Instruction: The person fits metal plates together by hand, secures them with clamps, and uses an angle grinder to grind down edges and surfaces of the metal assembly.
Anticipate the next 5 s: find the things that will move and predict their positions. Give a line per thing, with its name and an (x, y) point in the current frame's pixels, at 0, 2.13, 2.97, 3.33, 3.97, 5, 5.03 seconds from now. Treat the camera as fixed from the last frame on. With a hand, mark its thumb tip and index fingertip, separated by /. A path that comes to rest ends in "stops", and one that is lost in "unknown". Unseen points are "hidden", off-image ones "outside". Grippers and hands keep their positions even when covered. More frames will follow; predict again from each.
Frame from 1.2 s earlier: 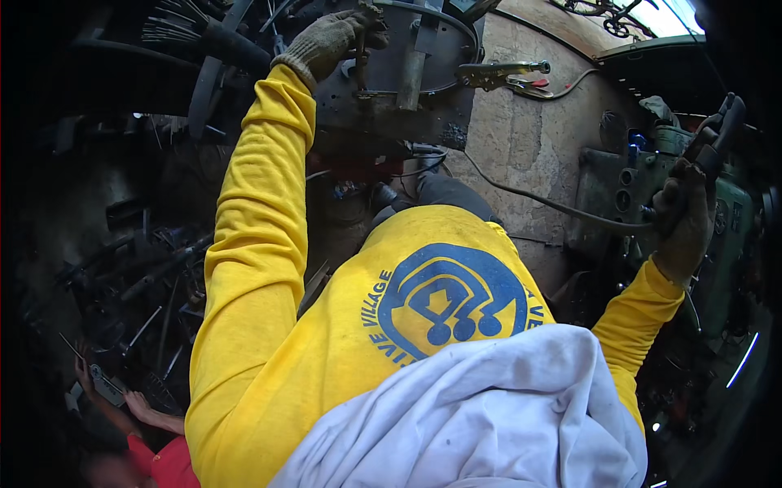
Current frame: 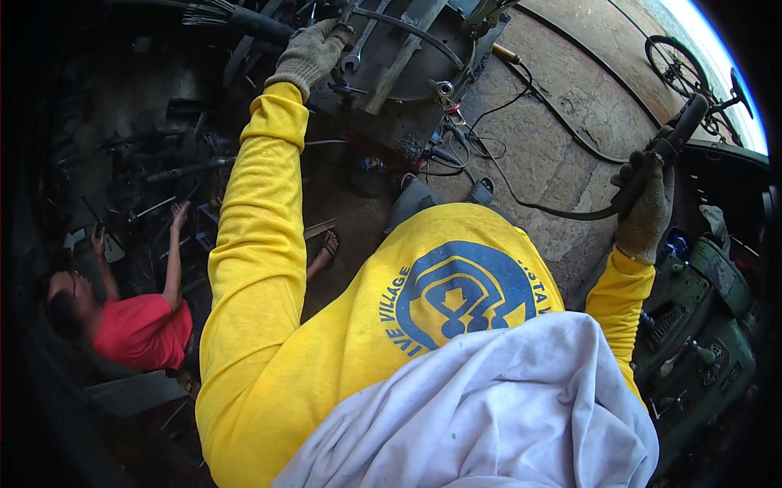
left hand: (352, 30)/(348, 28) (342, 43)/(331, 50) (345, 40)/(338, 41) (353, 45)/(335, 48) (352, 87)/(311, 82) (361, 87)/(319, 92) (361, 89)/(320, 93)

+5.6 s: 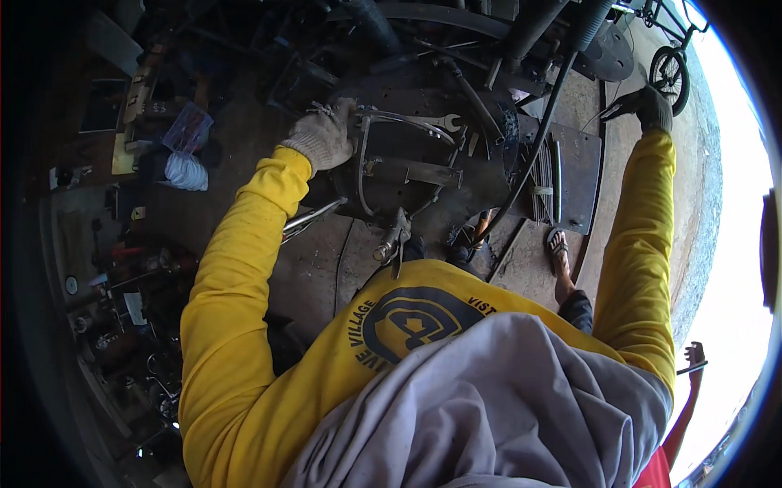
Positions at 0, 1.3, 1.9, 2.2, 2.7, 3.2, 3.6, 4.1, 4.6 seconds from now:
dark steel locking pliers: (621, 107) (340, 79) (347, 63) (377, 68) (372, 98) (372, 89) (379, 90) (380, 92) (379, 96)
left hand: (346, 136)/(344, 103) (356, 51)/(369, 30) (355, 62)/(355, 33) (365, 94)/(375, 79) (379, 87)/(389, 79) (374, 91)/(381, 84) (364, 103)/(372, 115) (365, 107)/(376, 111) (365, 116)/(378, 101)
right hand: (637, 99)/(640, 90) (264, 78)/(270, 33) (296, 12)/outside (333, 19)/outside (336, 45)/(368, 2) (326, 23)/(362, 12) (332, 26)/(365, 17) (336, 25)/(366, 20) (340, 25)/(366, 26)

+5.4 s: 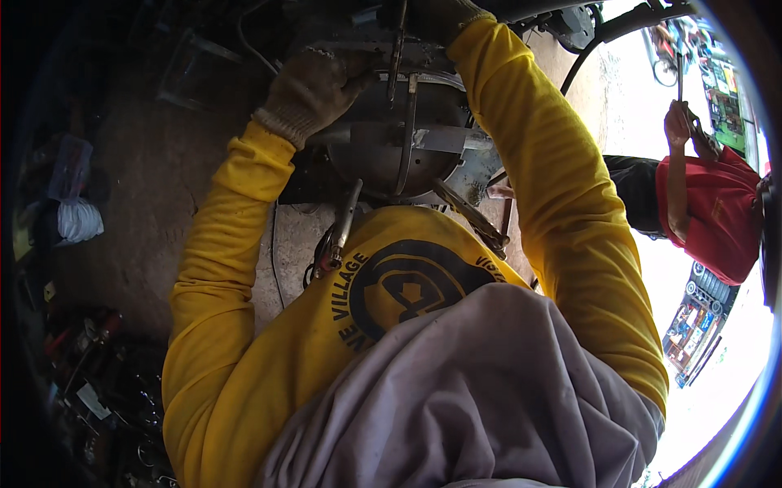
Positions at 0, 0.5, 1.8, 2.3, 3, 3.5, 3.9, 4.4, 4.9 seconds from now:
dark steel locking pliers: (397, 51) (395, 52) (393, 54) (397, 48) (400, 49) (399, 52) (398, 55) (401, 67) (395, 78)
left hand: (376, 80)/(372, 57) (379, 70)/(377, 62) (379, 37)/(391, 19) (407, 28)/(419, 13) (369, 89)/(374, 71) (360, 86)/(366, 69) (372, 36)/(383, 31) (438, 18)/(392, 18) (422, 25)/(408, 23)

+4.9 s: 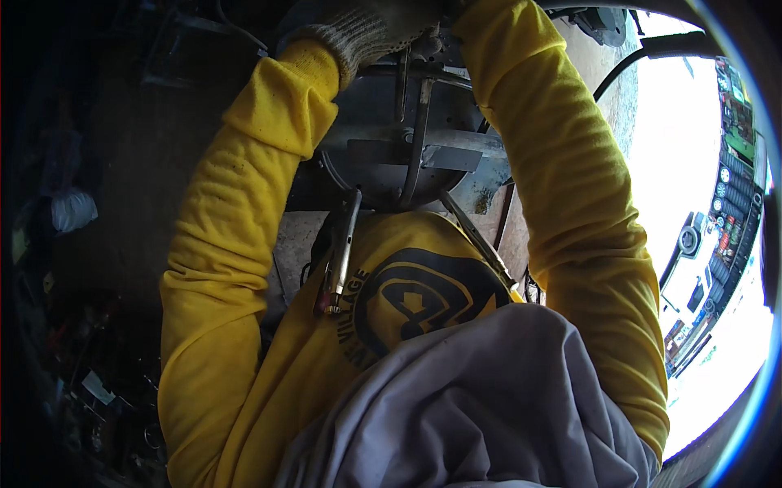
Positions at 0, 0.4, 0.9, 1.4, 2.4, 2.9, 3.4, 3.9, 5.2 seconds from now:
dark steel locking pliers: (403, 67) (409, 61) (428, 3) (411, 1) (404, 31) (403, 27) (406, 27) (403, 29) (405, 34)
left hand: (440, 9)/(423, 4) (433, 10)/outside (439, 20)/(429, 24) (430, 19)/(423, 30) (439, 17)/(422, 9) (421, 19)/outside (418, 22)/(399, 2) (415, 18)/(395, 4) (373, 80)/(391, 67)

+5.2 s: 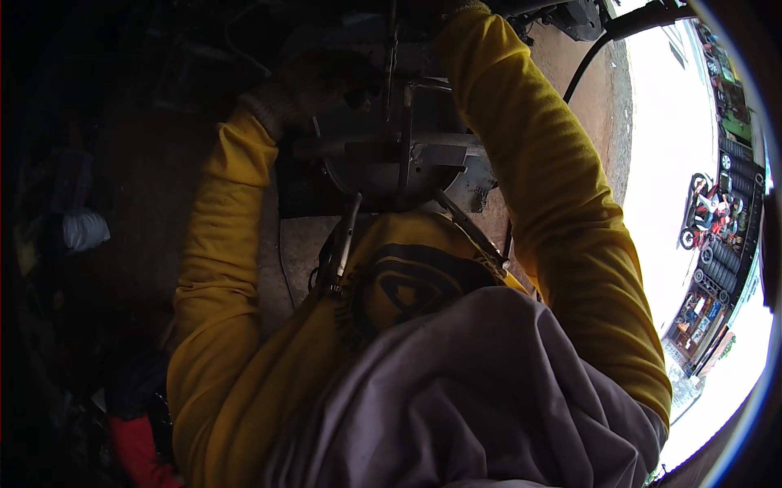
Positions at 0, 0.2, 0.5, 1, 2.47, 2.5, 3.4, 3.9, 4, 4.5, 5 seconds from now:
silver open-end wrench: (420, 81) (414, 82) (414, 82) (415, 82) (397, 90) (399, 90) (413, 89) (403, 81) (413, 81) stops
left hand: (364, 93)/(379, 81) (366, 80)/(377, 76) (341, 79)/(365, 68) (363, 77)/(373, 83) (343, 74)/(345, 62) (345, 76)/(349, 65) (379, 63)/(388, 67) (360, 86)/(383, 69) (361, 90)/(376, 73) (354, 99)/(380, 78) (350, 103)/(382, 83)

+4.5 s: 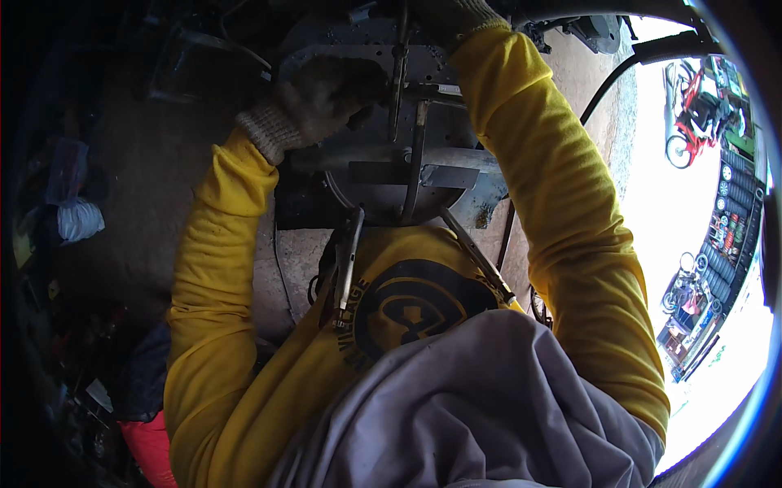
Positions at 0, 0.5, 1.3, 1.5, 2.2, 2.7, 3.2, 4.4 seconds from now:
silver open-end wrench: (425, 89) (424, 87) (422, 87) (421, 86) (420, 83) (399, 79) (402, 81) (407, 88)
left hand: (358, 107)/(388, 86) (353, 111)/(390, 92) (355, 109)/(381, 85) (351, 111)/(381, 87) (361, 110)/(381, 88) (338, 80)/(357, 58) (316, 106)/(325, 82) (356, 105)/(357, 83)

